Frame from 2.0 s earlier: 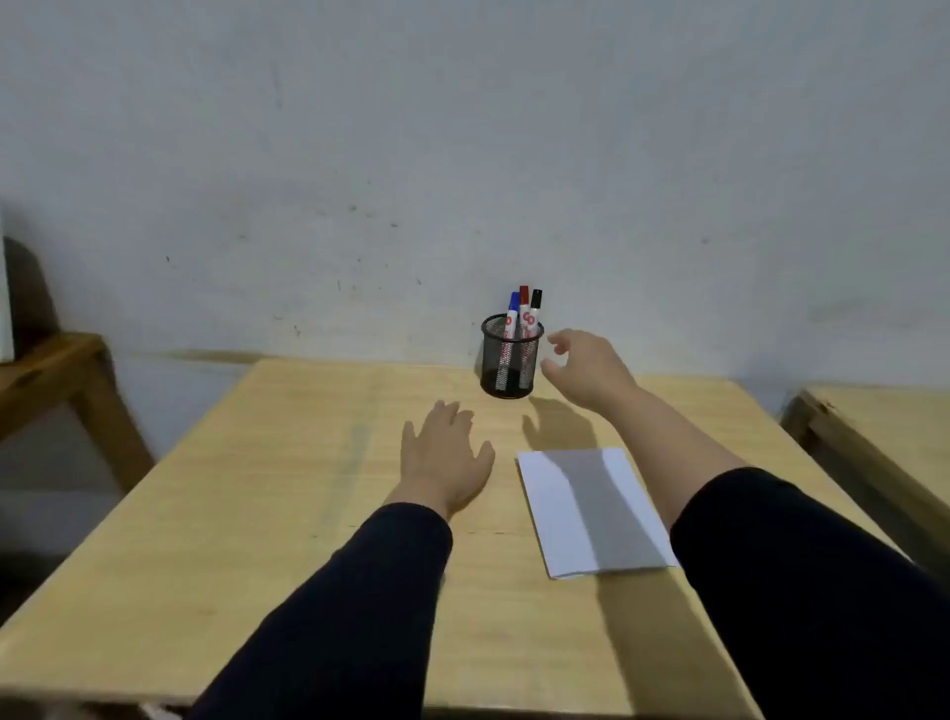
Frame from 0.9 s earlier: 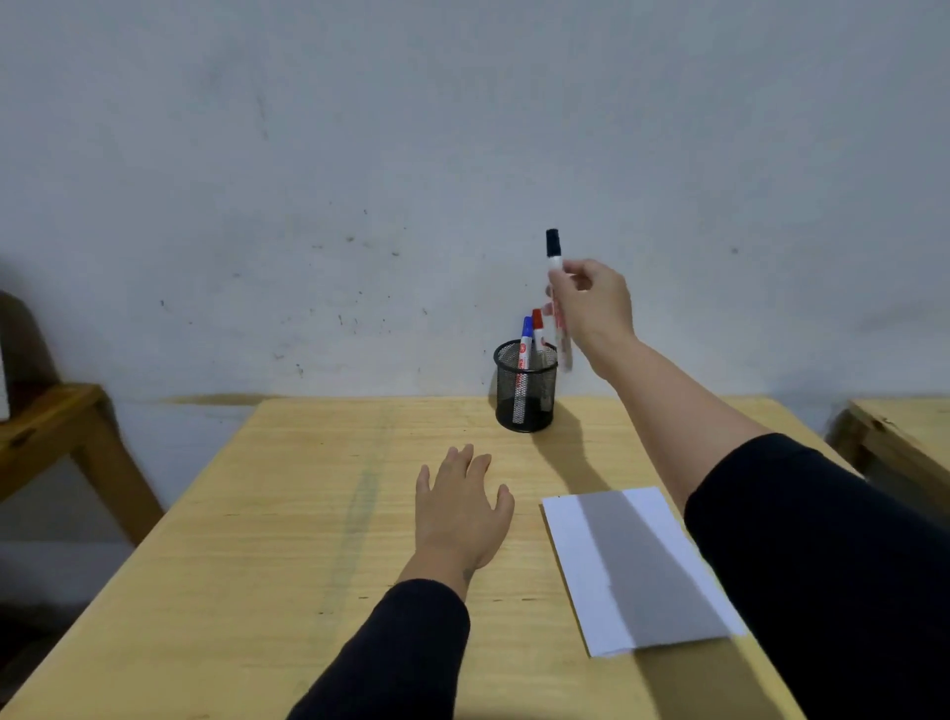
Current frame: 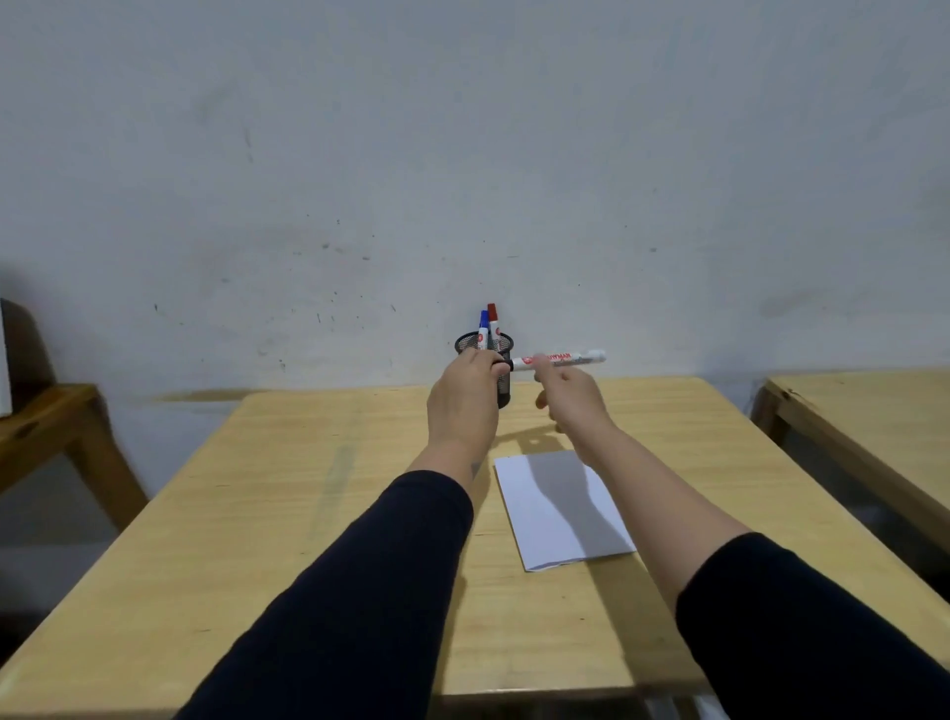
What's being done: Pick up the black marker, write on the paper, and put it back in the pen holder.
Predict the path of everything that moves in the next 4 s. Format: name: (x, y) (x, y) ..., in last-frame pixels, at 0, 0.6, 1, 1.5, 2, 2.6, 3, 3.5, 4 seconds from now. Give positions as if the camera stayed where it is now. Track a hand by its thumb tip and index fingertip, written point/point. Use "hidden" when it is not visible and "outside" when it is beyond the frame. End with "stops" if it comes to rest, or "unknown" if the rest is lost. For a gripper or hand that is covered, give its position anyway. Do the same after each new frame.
black marker: (551, 361) (572, 380) (547, 386) (548, 422) (539, 422) (554, 418) (561, 414) (560, 353) (554, 359)
black marker cap: (505, 365) (480, 419) (481, 437) (482, 460) (482, 460) (482, 460) (487, 462) (477, 372) (493, 381)
left hand: (496, 357)/(501, 360) (471, 420)/(472, 429) (474, 436)/(464, 429) (508, 475)/(456, 431) (507, 475)/(457, 431) (495, 462)/(471, 419) (481, 455)/(494, 448) (473, 369)/(476, 365) (490, 384)/(494, 374)
right hand: (539, 353)/(531, 387) (556, 373)/(545, 392) (518, 388)/(523, 400) (513, 413)/(510, 435) (506, 424)/(505, 443) (523, 415)/(515, 435) (535, 397)/(517, 424) (536, 347)/(519, 366) (532, 351)/(513, 371)

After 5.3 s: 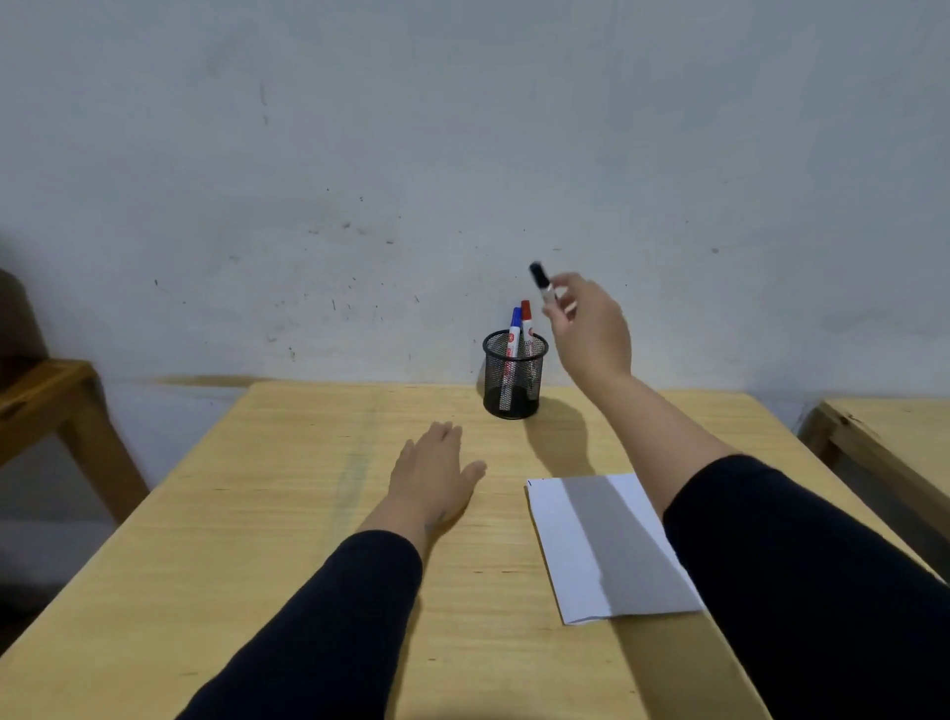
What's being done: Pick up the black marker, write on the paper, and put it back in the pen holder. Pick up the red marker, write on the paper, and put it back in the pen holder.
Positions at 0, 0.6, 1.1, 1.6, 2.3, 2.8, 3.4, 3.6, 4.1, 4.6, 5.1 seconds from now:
black marker: (564, 315) (531, 351) (522, 356) stops
red marker: (528, 350) (528, 350) (524, 323) (543, 291) (580, 359) (623, 384) (600, 442) (590, 459) (593, 456) (594, 457) (613, 449)
black marker cap: (539, 275) (540, 314) (532, 313) (523, 311) stops
red marker cap: (525, 309) (525, 309) (527, 285) (517, 240) (515, 366) (506, 430) (488, 472) stops
left hand: (480, 458)/(455, 422) (477, 461)/(451, 423) (477, 460)/(451, 423) (477, 445)/(456, 404) (515, 364)/(524, 362) (506, 427)/(507, 428) (517, 472)/(489, 444) (538, 496)/(489, 444) (539, 499)/(485, 441) (540, 500)/(485, 442) (489, 471)/(484, 464)
right hand: (549, 292)/(548, 285) (531, 340)/(541, 327) (519, 305)/(523, 308) (535, 265)/(525, 260) (565, 367)/(556, 371) (592, 368)/(583, 390) (550, 428)/(564, 443) (548, 434)/(535, 443) (543, 445)/(547, 466) (546, 445)/(545, 466) (572, 419)/(554, 448)

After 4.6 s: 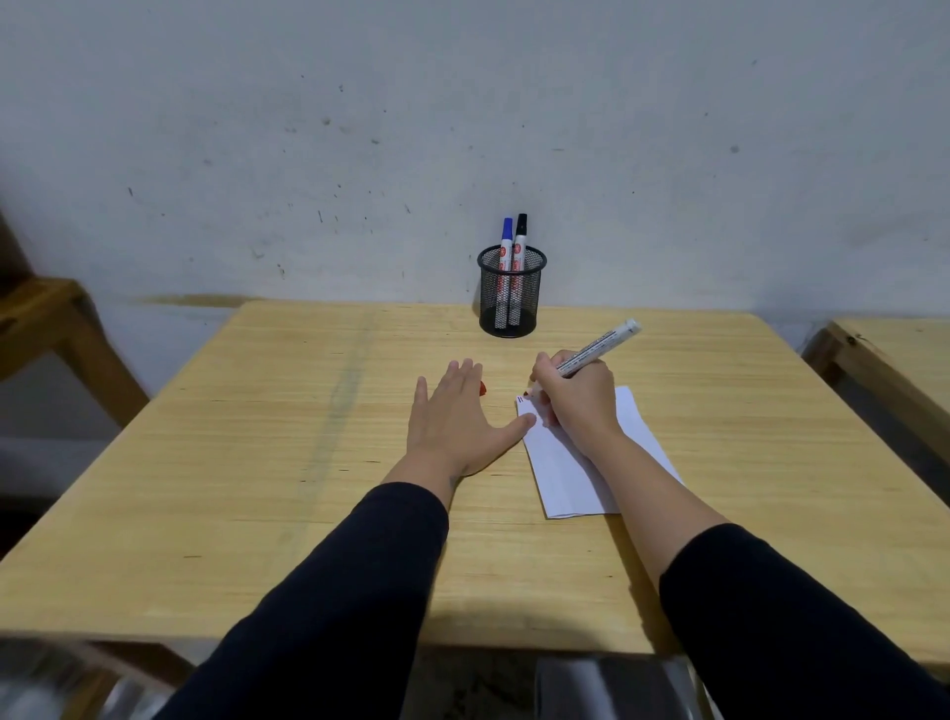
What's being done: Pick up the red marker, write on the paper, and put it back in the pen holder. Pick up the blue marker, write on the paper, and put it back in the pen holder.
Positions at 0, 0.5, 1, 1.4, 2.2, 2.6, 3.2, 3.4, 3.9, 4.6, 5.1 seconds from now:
red marker: (583, 358) (595, 345) (617, 252) (606, 275) (568, 282) (560, 189) (523, 260) (528, 267) stops
blue marker: (503, 273) (503, 273) (503, 273) (503, 273) (503, 273) (503, 273) (503, 273) (503, 273) (492, 268) (537, 281) (559, 276)
red marker cap: (482, 389) (477, 388) (528, 294) (530, 322) (515, 296) (571, 152) (531, 224) stops
blue marker cap: (508, 227) (508, 227) (508, 227) (508, 227) (508, 227) (508, 227) (508, 227) (508, 227) (492, 226) (504, 256) (507, 274)
left hand: (531, 412)/(478, 357) (481, 385)/(477, 380) (528, 300)/(538, 290) (527, 326)/(546, 325) (518, 296)/(524, 296) (486, 388)/(463, 354) (485, 386)/(463, 347) (486, 385)/(463, 346) (485, 385)/(463, 348) (494, 321)/(466, 264) (502, 268)/(512, 269)
right hand: (539, 359)/(538, 380) (566, 332)/(547, 361) (578, 248)/(559, 282) (563, 279)/(548, 308) (529, 307)/(524, 299) (562, 171)/(566, 163) (533, 237)/(544, 232) (515, 234)/(514, 229) (497, 248)/(506, 249) (524, 270)/(516, 267) (585, 290)/(576, 295)

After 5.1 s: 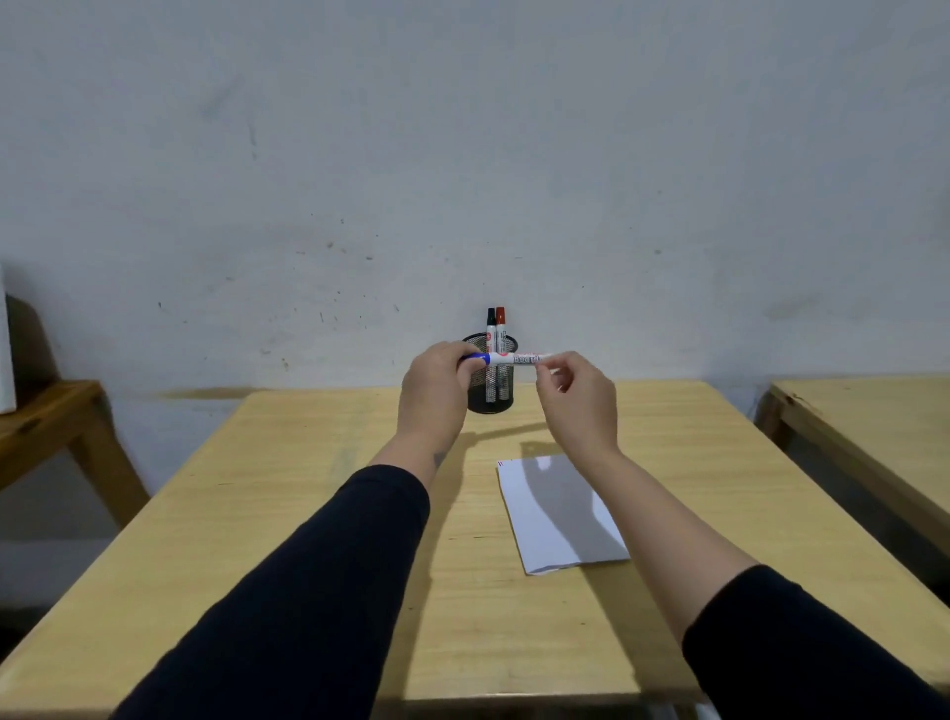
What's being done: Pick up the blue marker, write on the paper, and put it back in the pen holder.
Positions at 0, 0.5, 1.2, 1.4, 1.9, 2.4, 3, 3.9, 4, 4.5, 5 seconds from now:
blue marker: (518, 359) (569, 377) (564, 398) (570, 418) (542, 422) (536, 423) (565, 419) (582, 324) (578, 325) (564, 349) (502, 383)
blue marker cap: (478, 359) (501, 395) (483, 436) (482, 440) (482, 440) (482, 440) (482, 440) (494, 366) (498, 367) (509, 381) (468, 388)
left hand: (473, 355)/(482, 355) (489, 394)/(502, 410) (482, 434)/(477, 428) (501, 459)/(467, 430) (506, 472)/(468, 431) (505, 472)/(468, 431) (485, 437)/(470, 404) (494, 372)/(492, 363) (496, 373)/(498, 362) (511, 385)/(515, 381) (469, 389)/(475, 388)
right hand: (543, 369)/(536, 373) (548, 377)/(539, 387) (530, 400)/(543, 406) (530, 411)/(541, 418) (507, 428)/(516, 446) (504, 431)/(512, 447) (523, 402)/(524, 427) (559, 304)/(531, 338) (554, 306)/(527, 340) (535, 357)/(521, 368) (509, 378)/(509, 340)

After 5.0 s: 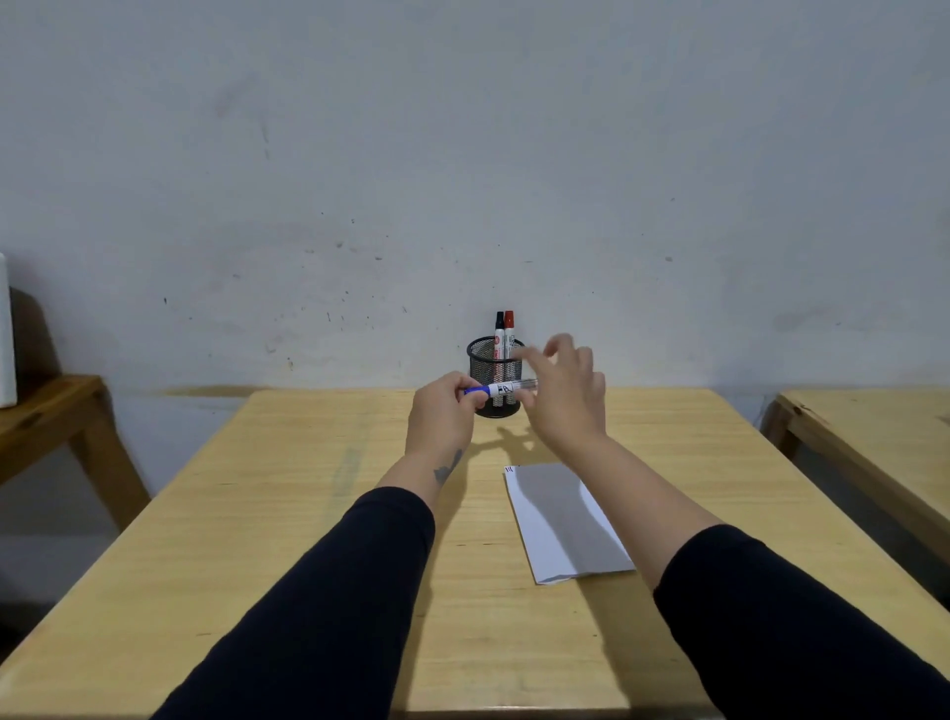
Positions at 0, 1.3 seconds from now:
blue marker: (512, 387) (482, 360)
blue marker cap: (477, 392) (477, 324)
left hand: (479, 393)/(485, 393) (471, 457)/(452, 427)
right hand: (519, 382)/(520, 345) (488, 328)/(503, 317)

